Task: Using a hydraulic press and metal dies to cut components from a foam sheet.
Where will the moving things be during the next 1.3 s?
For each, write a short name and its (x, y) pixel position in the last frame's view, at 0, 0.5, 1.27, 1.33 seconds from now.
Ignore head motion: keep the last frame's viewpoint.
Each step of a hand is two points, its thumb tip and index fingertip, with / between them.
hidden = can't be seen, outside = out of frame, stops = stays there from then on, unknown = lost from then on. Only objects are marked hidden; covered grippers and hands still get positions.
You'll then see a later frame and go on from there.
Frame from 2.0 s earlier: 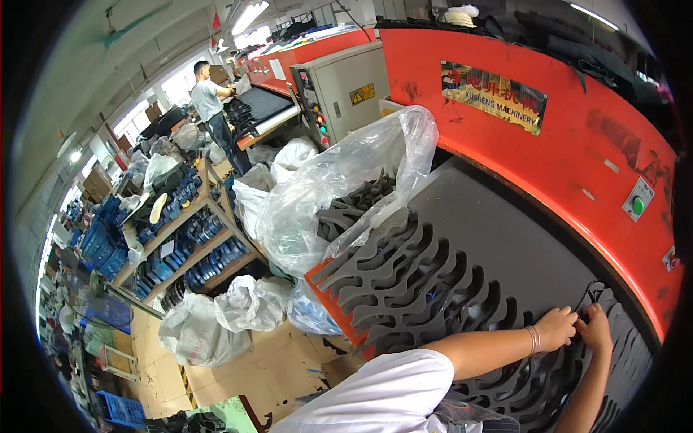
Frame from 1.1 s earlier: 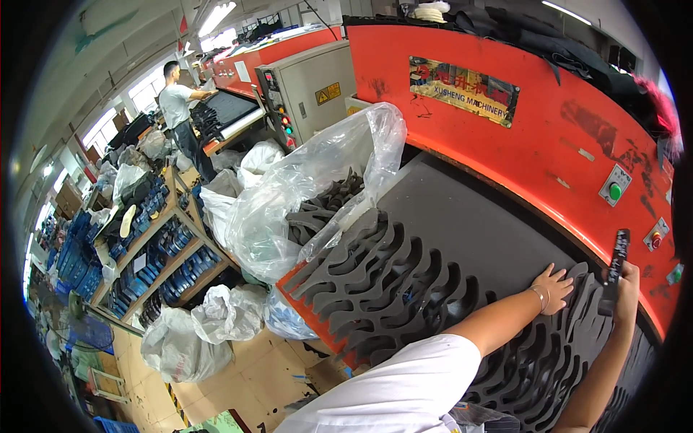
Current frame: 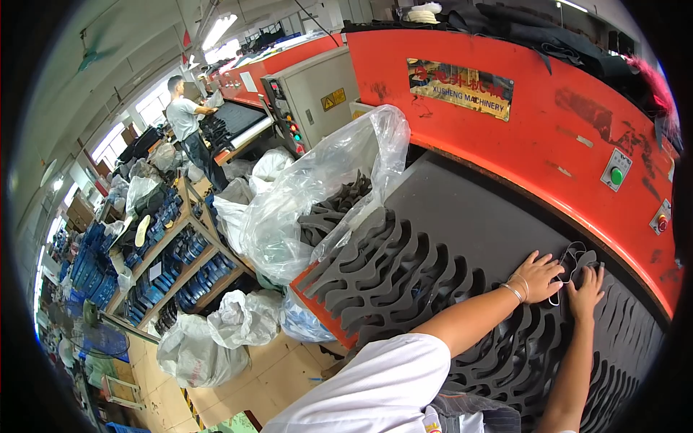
curved metal cutting die: (565, 273) (568, 273) (547, 241) (549, 239)
left hand: (558, 286)/(560, 268) (557, 278)/(564, 265) (535, 243)/(540, 231) (535, 242)/(540, 231)
right hand: (571, 287)/(585, 271) (579, 272)/(589, 256) (553, 290)/(566, 275) (545, 290)/(562, 272)

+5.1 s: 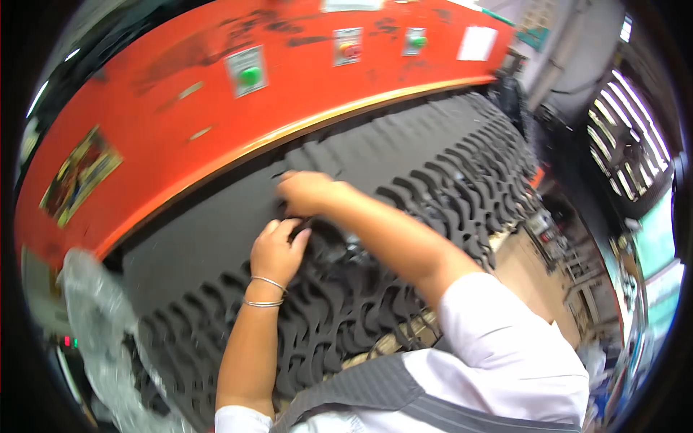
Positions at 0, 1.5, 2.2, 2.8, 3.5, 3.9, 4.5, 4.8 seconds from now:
curved metal cutting die: (290, 202) (259, 197) (264, 195) (272, 217) hidden hidden hidden hidden
large dark grey foam sheet with cutouts: (346, 244) (346, 244) (346, 244) (346, 244) (346, 244) (346, 244) (336, 296) (334, 285)
sliding press cutting board: (395, 342) (395, 342) (395, 342) (395, 342) (395, 342) (365, 370) (362, 352) (368, 354)
left hand: (300, 239)/(294, 234) (238, 213)/(229, 206) (259, 210)/(254, 204) (250, 200)/(243, 193) (321, 357)/(310, 380) (366, 422)/(336, 418) (351, 417)/(324, 415) (348, 416)/(321, 413)
right hand: (296, 219)/(290, 208) (257, 204)/(255, 192) (292, 237)/(275, 206) (349, 140)/(348, 112) (460, 150)/(462, 129) (394, 415)/(391, 395) (371, 395)/(361, 380) (370, 387)/(363, 380)

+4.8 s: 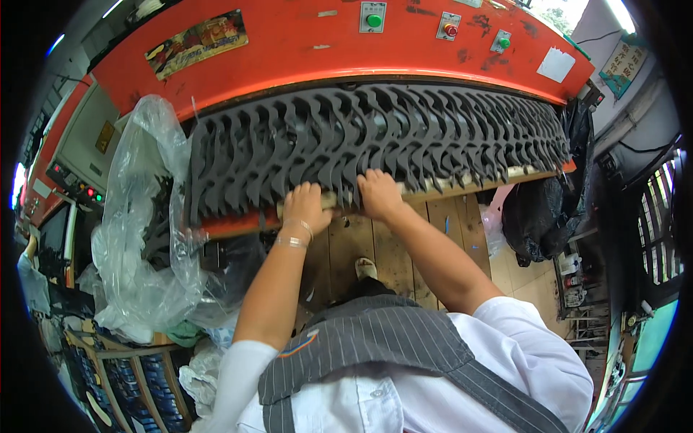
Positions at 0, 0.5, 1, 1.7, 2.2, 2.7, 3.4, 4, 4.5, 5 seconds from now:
curved metal cutting die: hidden (353, 64) (377, 55) (339, 63) (342, 66) hidden hidden hidden (331, 86) (328, 62)
large dark grey foam sheet with cutouts: (374, 141) (372, 128) (372, 128) (372, 128) (373, 130) (386, 162) (386, 162) (370, 172) (382, 149) (355, 111)
sliding press cutting board: (374, 193) (398, 186) (398, 186) (398, 186) (398, 186) (398, 186) (357, 223) (349, 245) (379, 222) (375, 201)
left hand: (334, 212)/(317, 195) (356, 83)/(347, 86) (360, 88)/(354, 82) (334, 76)/(327, 70) (338, 75)/(329, 67) (409, 24)/(398, 32) (331, 229)/(314, 211) (317, 281)/(300, 263) (326, 224)/(300, 224) (334, 84)/(331, 82)
right hand: (364, 199)/(363, 185) (354, 78)/(354, 74) (378, 47)/(371, 50) (343, 90)/(344, 73) (351, 85)/(349, 67) (514, 30)/(522, 39) (364, 214)/(374, 197) (350, 272)/(350, 250) (354, 228)/(354, 214) (334, 82)/(337, 80)

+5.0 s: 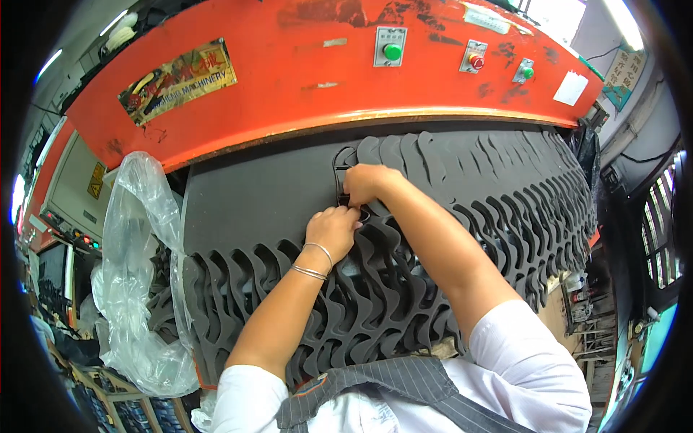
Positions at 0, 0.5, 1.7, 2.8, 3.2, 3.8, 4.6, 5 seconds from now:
curved metal cutting die: (346, 182) (373, 145) (328, 193) stops
large dark grey foam sheet with cutouts: (384, 227) (384, 227) (390, 243) (399, 277) (399, 277) (393, 264) (362, 246) (359, 247)
sliding press cutting board: (417, 353) (417, 353) hidden (425, 399) (393, 424) outside (337, 422) (337, 422)
left hand: (359, 222)/(353, 216) (352, 214)/(346, 205) (316, 183)/(305, 170) (377, 411)/(357, 405) (365, 420)/(350, 412) (361, 415)/(339, 403) (204, 249)/(184, 251) (204, 261)/(189, 249)
right hand: (355, 204)/(357, 195) (371, 152)/(362, 151) (358, 220)/(358, 178) (511, 279)/(519, 262) (389, 412)/(393, 402) (382, 399)/(387, 388) (355, 258)/(366, 227) (345, 232)/(343, 241)

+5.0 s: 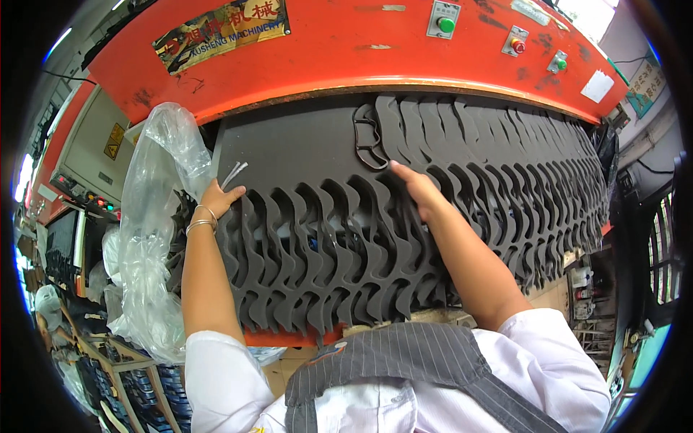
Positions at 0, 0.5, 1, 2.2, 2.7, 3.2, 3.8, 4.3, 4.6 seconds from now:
curved metal cutting die: (369, 137) (369, 137) (370, 127) (333, 194) (336, 116) (350, 114) (359, 144) stops
wavy grey foam piece: hidden hidden hidden (305, 185) (292, 129) (322, 137) (324, 98) (518, 106) (503, 218)
left hand: (244, 188)/(226, 180) (243, 183)/(222, 182) (253, 142)/(238, 120) (314, 206)/(318, 178) (292, 122)/(299, 123) (328, 134)/(330, 130) (357, 117)/(345, 106) (531, 126)/(521, 113) (492, 227)/(501, 202)
right hand: (394, 163)/(387, 177) (396, 178)/(404, 198) (367, 153)/(385, 137) (341, 247)/(329, 229) (324, 154)/(343, 127) (356, 160)/(358, 130) (472, 114)/(487, 85) (606, 106)/(611, 118) (602, 146)/(601, 143)

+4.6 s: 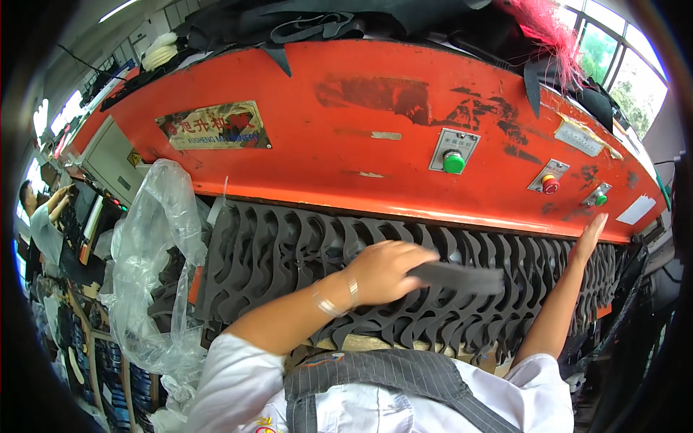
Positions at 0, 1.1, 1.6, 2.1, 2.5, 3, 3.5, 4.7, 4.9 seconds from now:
curved metal cutting die: (336, 180) (336, 180) (336, 180) (335, 170) (351, 166) (318, 162) (319, 157) hidden hidden
large dark grey foam sheet with cutouts: (406, 281) (370, 306) (375, 270) (362, 219) stops
sliding press cutting board: (379, 344) (363, 326) (352, 325) (386, 348) stops
wavy grey foam piece: (449, 277) (318, 296) stops
left hand: (417, 278)/(434, 256) (308, 346)/(297, 328) (302, 340)/(292, 320) (323, 198)/(321, 193) (340, 194)/(331, 178) (292, 150)/(294, 145) (308, 161)/(307, 150) (462, 181)/(443, 188) (329, 247)/(314, 267)
right hand: (602, 215)/(604, 213) (343, 354)/(352, 341) (351, 345)/(358, 337) (331, 184)/(336, 175) (344, 170)/(343, 172) (305, 173)/(311, 170) (310, 194)/(319, 166) (627, 180)/(630, 188) (545, 246)/(570, 208)

